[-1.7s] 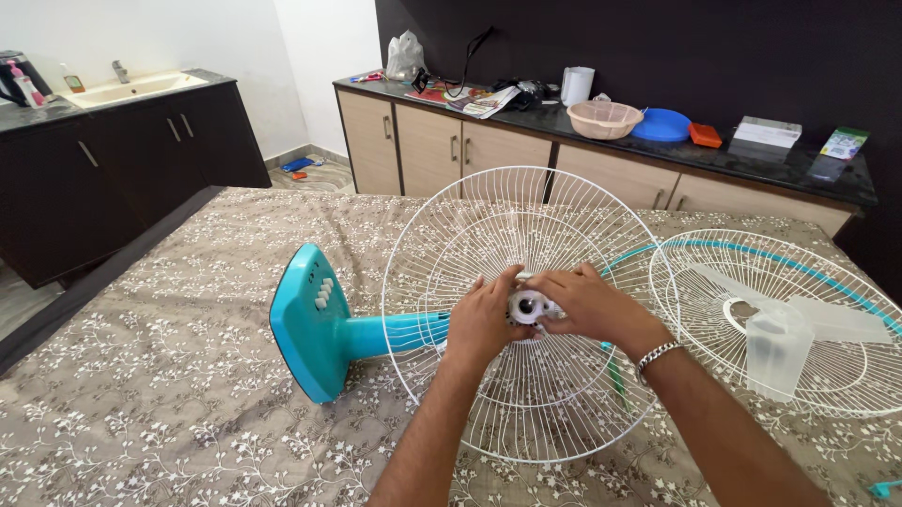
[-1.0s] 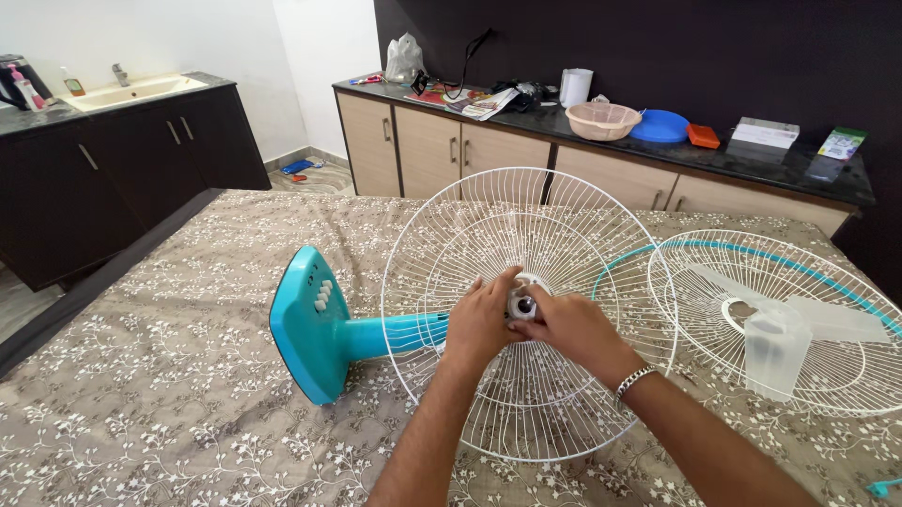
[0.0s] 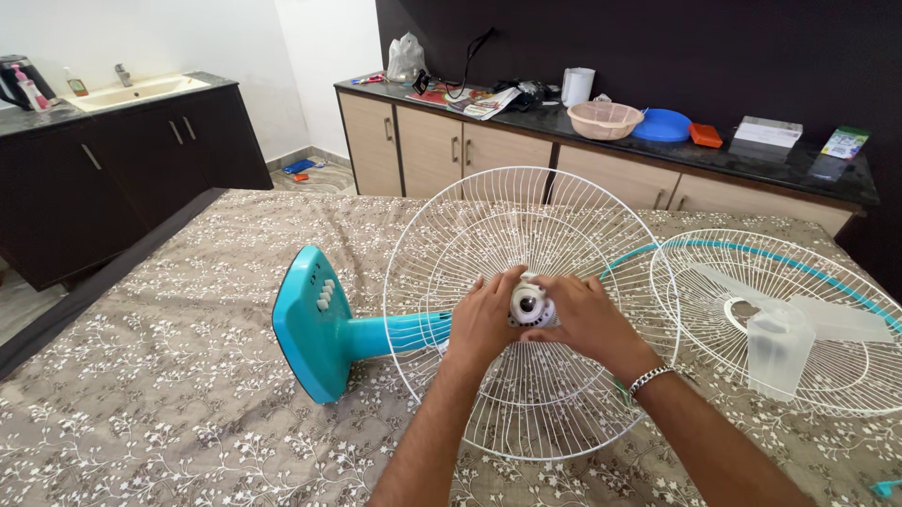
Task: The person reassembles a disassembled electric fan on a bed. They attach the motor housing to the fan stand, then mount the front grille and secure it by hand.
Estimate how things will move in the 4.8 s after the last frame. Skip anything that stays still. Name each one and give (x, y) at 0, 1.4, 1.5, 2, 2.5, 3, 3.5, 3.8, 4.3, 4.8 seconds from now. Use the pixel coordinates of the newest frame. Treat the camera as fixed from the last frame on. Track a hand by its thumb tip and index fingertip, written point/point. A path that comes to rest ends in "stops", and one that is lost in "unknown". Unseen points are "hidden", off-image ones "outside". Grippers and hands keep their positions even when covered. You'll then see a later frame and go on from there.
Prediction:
right hand: (525, 347)/(535, 286) (534, 320)/(554, 305) (530, 324)/(548, 295) (524, 341)/(538, 283) (524, 337)/(545, 300) (535, 328)/(522, 290) (511, 317)/(526, 286) (533, 329)/(521, 291) (514, 316)/(528, 285) (519, 315)/(523, 283)

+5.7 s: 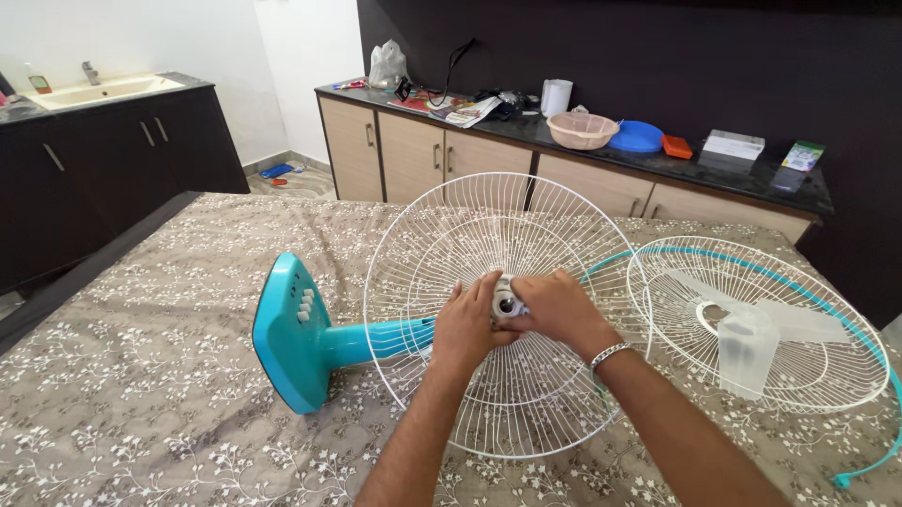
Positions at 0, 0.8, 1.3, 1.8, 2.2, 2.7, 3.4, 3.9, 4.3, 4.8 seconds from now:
right hand: (500, 326)/(523, 303) (521, 324)/(510, 289) (494, 321)/(524, 309) (521, 323)/(515, 293) (496, 324)/(526, 304) (521, 326)/(511, 288) (495, 323)/(520, 306) (527, 326)/(505, 288) (522, 326)/(514, 287) (497, 323)/(522, 301)

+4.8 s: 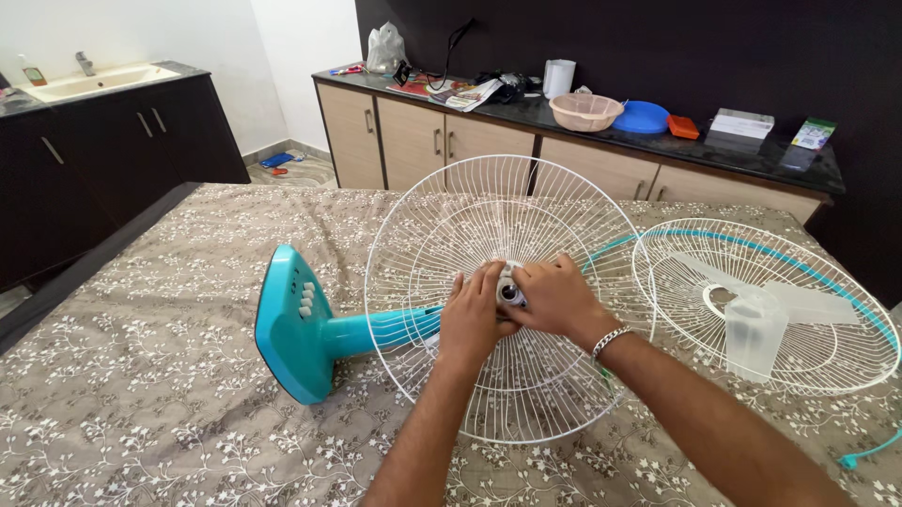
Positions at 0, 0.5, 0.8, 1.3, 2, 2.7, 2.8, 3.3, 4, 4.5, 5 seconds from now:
white plastic lock nut: (509, 292) (510, 293) (510, 295) (508, 296) (516, 308) (516, 302) stops
left hand: (522, 331)/(498, 264) (529, 330)/(497, 264) (529, 328)/(497, 263) (529, 331)/(496, 263) (423, 300)/(385, 285) (380, 334)/(395, 328) (379, 332)/(393, 327) (374, 317)/(390, 310) (377, 307)/(392, 303) (378, 308)/(393, 304) (380, 316)/(392, 309)
right hand: (500, 310)/(525, 288) (527, 306)/(509, 273) (529, 312)/(511, 276) (512, 320)/(521, 282) (504, 329)/(528, 299) (494, 312)/(530, 313) (490, 310)/(526, 314) (511, 329)/(519, 289) (521, 325)/(521, 280) (508, 324)/(530, 291) (496, 314)/(531, 305)

